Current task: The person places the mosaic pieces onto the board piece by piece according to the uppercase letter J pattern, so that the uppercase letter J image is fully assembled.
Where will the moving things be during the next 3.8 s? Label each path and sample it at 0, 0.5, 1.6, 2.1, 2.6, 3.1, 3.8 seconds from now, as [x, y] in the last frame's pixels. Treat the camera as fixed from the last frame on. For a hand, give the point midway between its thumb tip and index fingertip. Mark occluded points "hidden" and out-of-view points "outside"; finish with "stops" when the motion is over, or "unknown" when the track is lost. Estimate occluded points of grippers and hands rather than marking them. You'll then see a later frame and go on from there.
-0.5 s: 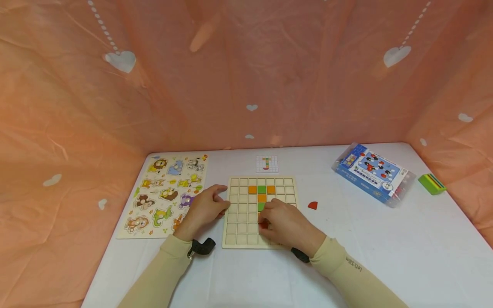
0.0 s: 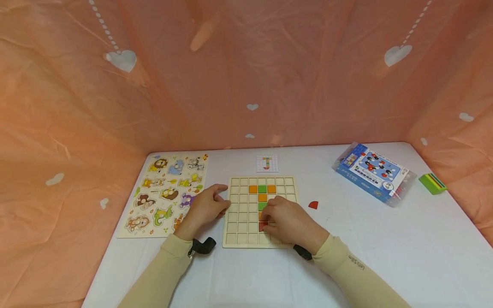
red quarter-circle mosaic piece: [313, 205] [313, 205] [313, 205] [308, 205] [308, 204] [295, 202] [253, 222]
right hand: [260, 227] [261, 226] [316, 212] [306, 210] [306, 209] [293, 207] [253, 225]

